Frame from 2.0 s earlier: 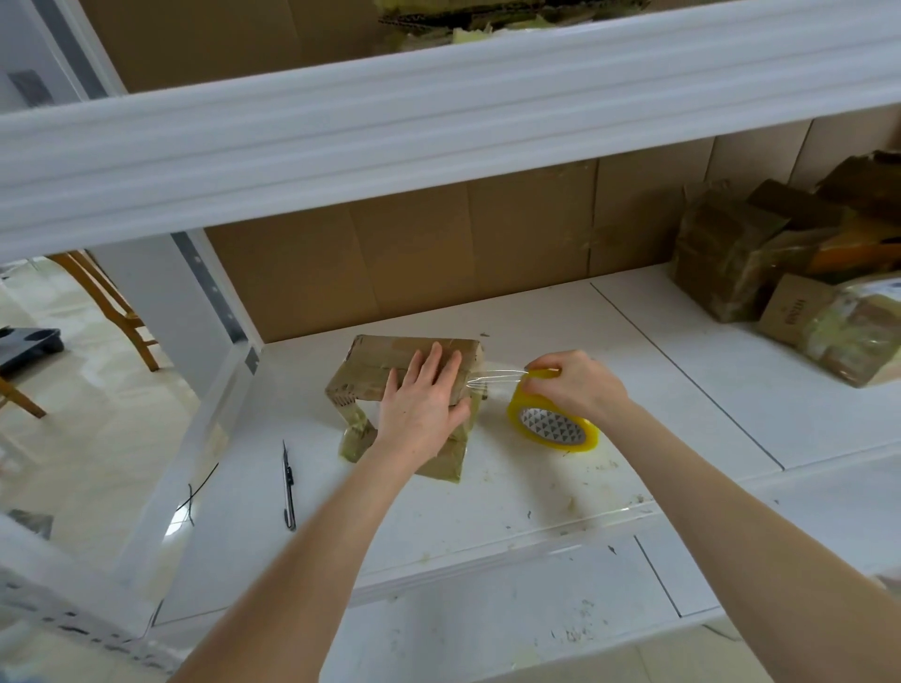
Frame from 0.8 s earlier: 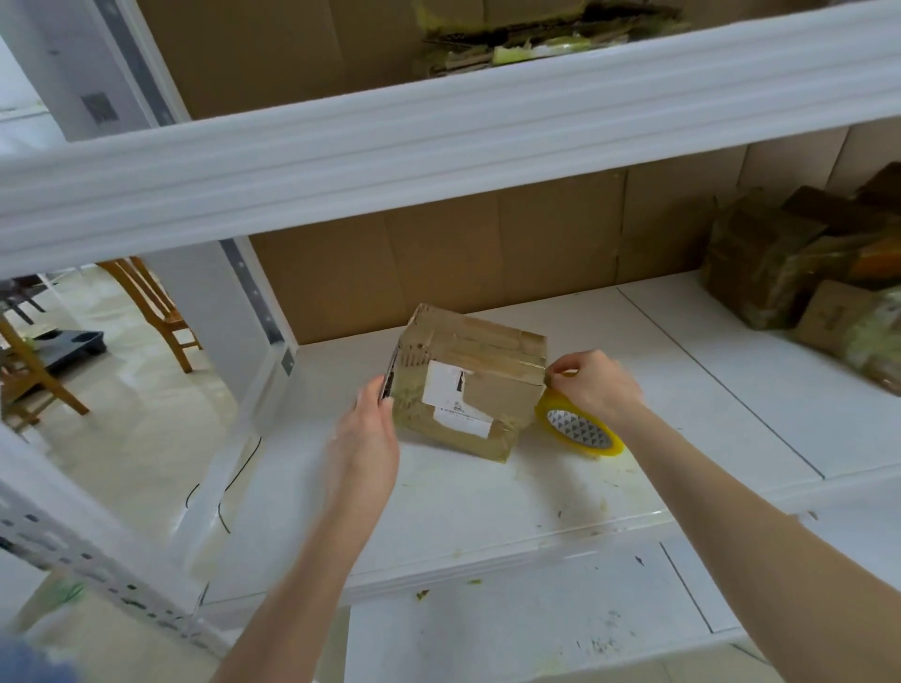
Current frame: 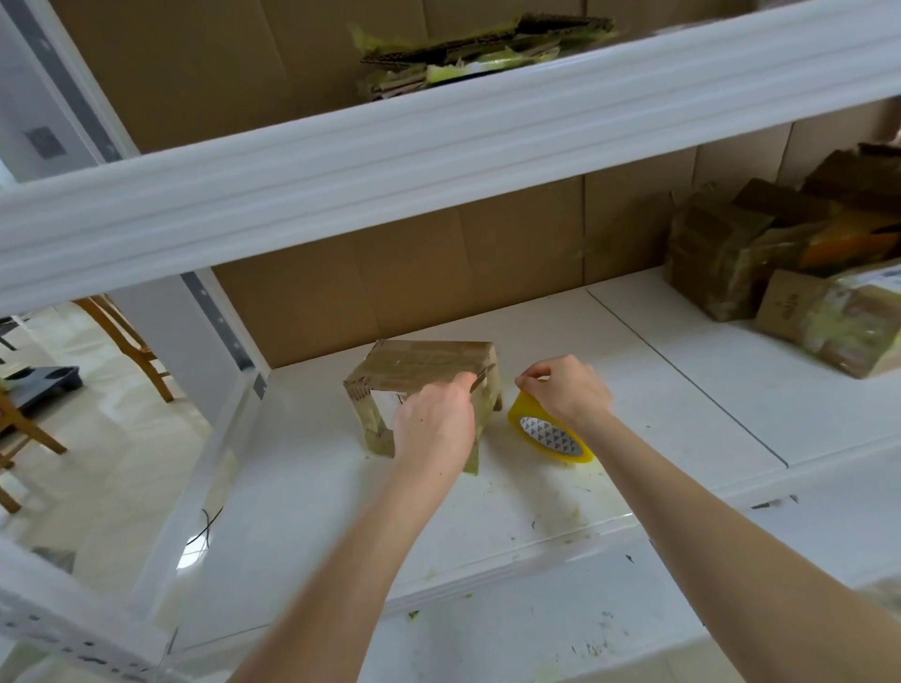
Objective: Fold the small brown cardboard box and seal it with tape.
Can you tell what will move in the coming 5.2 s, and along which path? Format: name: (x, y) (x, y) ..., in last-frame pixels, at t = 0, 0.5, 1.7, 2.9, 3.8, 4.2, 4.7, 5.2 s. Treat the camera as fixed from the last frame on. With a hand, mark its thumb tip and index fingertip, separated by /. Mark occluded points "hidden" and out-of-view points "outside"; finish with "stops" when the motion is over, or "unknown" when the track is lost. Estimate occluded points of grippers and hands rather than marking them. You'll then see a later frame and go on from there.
small brown cardboard box: (420, 390) (420, 390) (420, 390) (429, 405) (420, 408) stops
yellow packing tape roll: (550, 430) (550, 430) (542, 409) (505, 414) (556, 427) (530, 434) (570, 429) (563, 405)
slim metal craft knife: (479, 380) (489, 375) hidden (290, 506) stops
left hand: (448, 391)/(468, 364) (453, 390)/(477, 377) (319, 462)/(313, 445) (431, 425)/(432, 390) (500, 365)/(507, 373) (484, 362)/(482, 371) (392, 375)/(396, 380) (341, 400)/(344, 406)
right hand: (519, 369)/(519, 380) (526, 371)/(519, 383) (541, 354)/(536, 354) (506, 355)/(500, 358) (527, 362)/(519, 367) (498, 406)/(509, 386) (538, 411)/(573, 423) (523, 390)/(527, 374)

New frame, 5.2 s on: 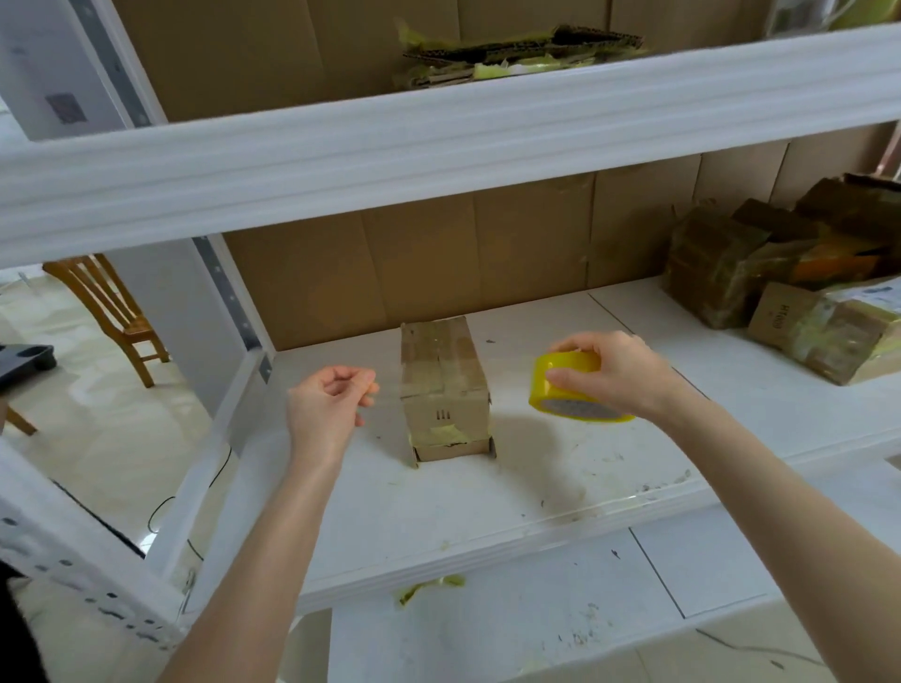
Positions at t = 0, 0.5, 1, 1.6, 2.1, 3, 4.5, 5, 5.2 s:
small brown cardboard box: (445, 389) (445, 389) (445, 389) (448, 374) (437, 373) (447, 377) (471, 368) stops
yellow packing tape roll: (580, 387) (564, 393) (538, 399) (528, 400) (533, 411) (569, 416) (563, 421) stops
slim metal craft knife: (307, 477) (307, 477) (307, 477) (307, 477) (307, 477) (307, 477) (503, 388) (499, 401) (500, 390)
left hand: (369, 374)/(373, 379) (366, 391)/(364, 392) (391, 398)/(386, 391) (424, 399)/(414, 369) (481, 380)/(474, 356) (444, 375)/(434, 353) (474, 424)/(494, 388) (470, 433)/(491, 413) (470, 424)/(493, 397)
right hand: (545, 372)/(546, 358) (539, 370)/(543, 375) (516, 375)/(524, 381) (497, 379)/(511, 382) (503, 390)/(506, 366) (535, 384)/(535, 384) (537, 374)/(535, 382) (533, 371)/(528, 381) (541, 372)/(534, 382)

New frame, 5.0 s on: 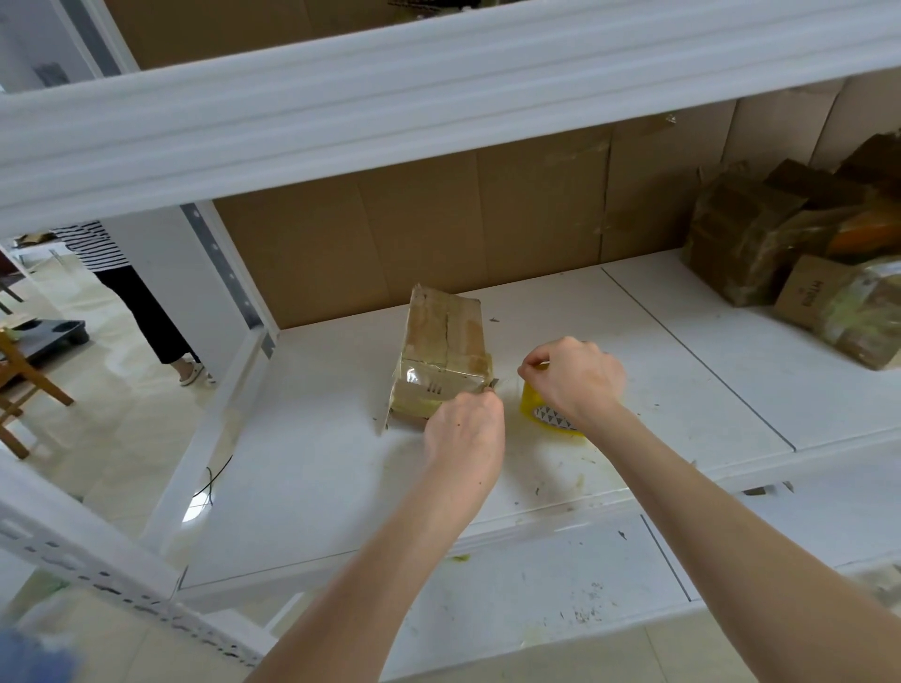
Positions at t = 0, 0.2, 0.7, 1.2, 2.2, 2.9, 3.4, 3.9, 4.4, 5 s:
small brown cardboard box: (441, 358) (441, 358) (441, 358) (441, 358) (441, 358) (441, 358) (441, 358) (442, 344) (451, 340) (452, 353)
yellow packing tape roll: (553, 404) (559, 404) (555, 395) (562, 399) (569, 393) (584, 419) (566, 404) (573, 402) (614, 387) (627, 405)
slim metal craft knife: (490, 387) (490, 376) (492, 382) (487, 368) (499, 385) (491, 399) (351, 421) (338, 457) stops
left hand: (460, 420)/(485, 399) (459, 410)/(486, 382) (459, 415)/(486, 399) (456, 398)/(483, 362) (470, 410)/(495, 384) (471, 412)/(486, 388) (332, 443)/(335, 435) (499, 369)/(500, 346) (513, 369)/(503, 331) (579, 354)/(587, 343)
right hand: (530, 354)/(526, 364) (539, 355)/(532, 365) (536, 351)/(529, 364) (524, 358)/(538, 369) (540, 349)/(545, 359) (549, 366)/(557, 373) (534, 348)/(541, 360) (537, 361)/(546, 372) (588, 337)/(597, 351) (609, 361)/(607, 358)

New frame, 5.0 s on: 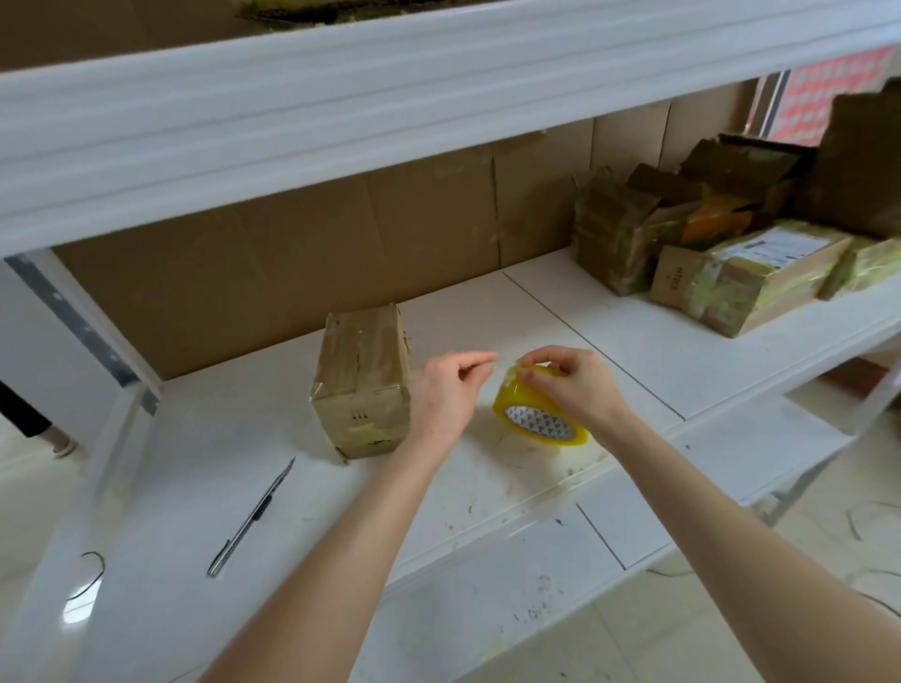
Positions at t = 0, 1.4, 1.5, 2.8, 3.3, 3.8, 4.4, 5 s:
small brown cardboard box: (363, 382) (363, 382) (358, 380) (369, 394) (392, 398) (395, 399) (402, 392) (431, 406)
yellow packing tape roll: (541, 408) (540, 419) (540, 419) (540, 419) (540, 419) (540, 419) (540, 409) (517, 400)
left hand: (490, 366)/(496, 354) (309, 409)/(318, 381) (339, 399)/(341, 371) (331, 414)/(318, 378) (356, 410)/(350, 376) (366, 409)/(345, 389) (449, 400)/(384, 369) (409, 440)/(404, 353)
right hand: (519, 368)/(516, 365) (435, 399)/(441, 371) (373, 409)/(391, 362) (404, 404)/(407, 377) (430, 419)/(425, 387) (428, 408)/(412, 384) (509, 426)/(489, 394) (458, 346)/(467, 305)

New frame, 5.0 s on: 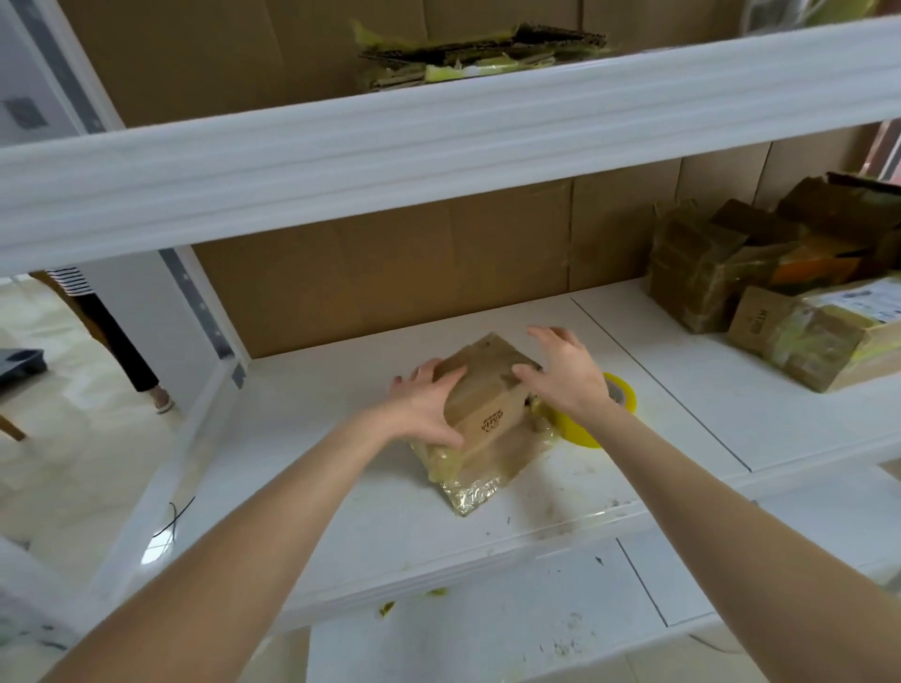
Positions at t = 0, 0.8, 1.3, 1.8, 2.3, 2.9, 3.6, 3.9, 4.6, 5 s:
small brown cardboard box: (481, 415) (472, 428) (452, 385) (433, 387) (428, 382) (415, 388) (428, 407) (424, 406) (429, 395) (428, 398)
yellow packing tape roll: (594, 411) (594, 411) (594, 411) (532, 437) (589, 405) (588, 406) (588, 406) (588, 406) (557, 389) (546, 403)
slim metal craft knife: (302, 477) (295, 458) (286, 491) stops
left hand: (457, 443)/(463, 361) (290, 474)/(285, 461) (404, 375)/(403, 361) (458, 392)/(446, 334) (431, 387)/(456, 360) (416, 388)/(400, 376) (431, 413)/(424, 384) (447, 431)/(438, 402) (463, 386)/(438, 344) (498, 379)/(497, 388)
right hand: (515, 361)/(528, 324) (464, 394)/(494, 354) (480, 347)/(514, 307) (491, 427)/(530, 392) (566, 413)/(568, 404) (455, 349)/(457, 336) (449, 404)/(462, 377) (465, 393)/(467, 398) (545, 403)/(553, 378) (522, 397)/(543, 399)

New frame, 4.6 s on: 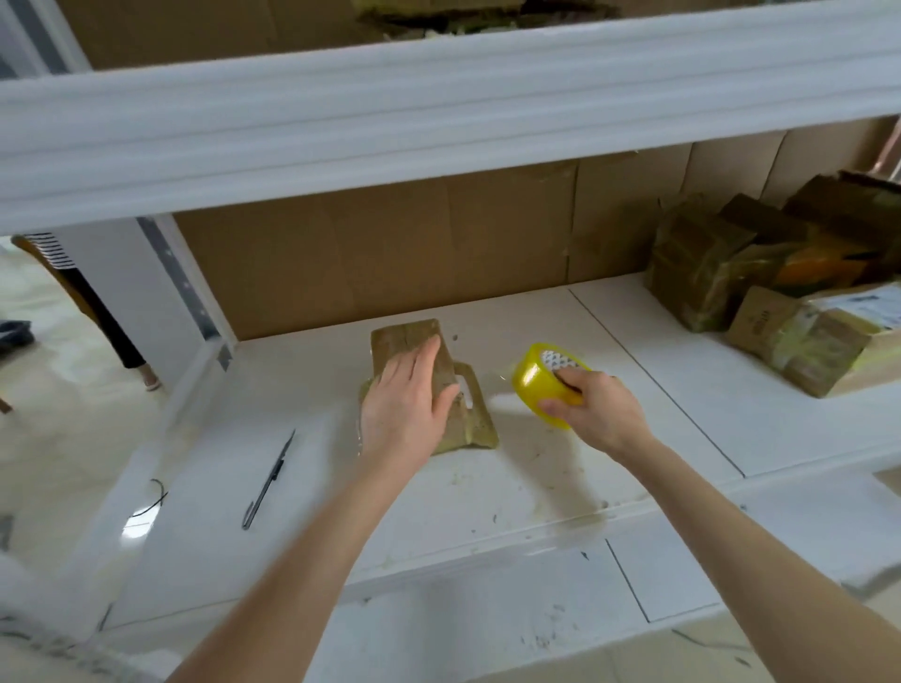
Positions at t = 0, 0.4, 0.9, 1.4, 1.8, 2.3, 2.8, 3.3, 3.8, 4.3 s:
small brown cardboard box: (420, 386) (418, 389) (418, 389) (418, 389) (418, 389) (418, 389) (418, 389) (405, 389) (399, 385) (409, 388)
yellow packing tape roll: (552, 384) (541, 400) (527, 410) (552, 437) (559, 408) (525, 395) (497, 394) (472, 406) (481, 406) (505, 409)
left hand: (455, 378)/(430, 334) (492, 372)/(490, 382) (430, 379)/(437, 391) (377, 394)/(383, 400) (353, 403)/(364, 411) (335, 415)/(342, 416) (351, 419)/(356, 418) (349, 414)/(356, 410) (407, 412)/(428, 382) (417, 407)/(423, 373)
right hand: (539, 398)/(548, 372) (516, 393)/(537, 395) (543, 414)/(539, 412) (538, 432)/(537, 434) (522, 395)/(522, 379) (499, 380)/(501, 379) (474, 381)/(481, 382) (446, 393)/(457, 394) (449, 385)/(453, 386) (482, 399)/(483, 378)

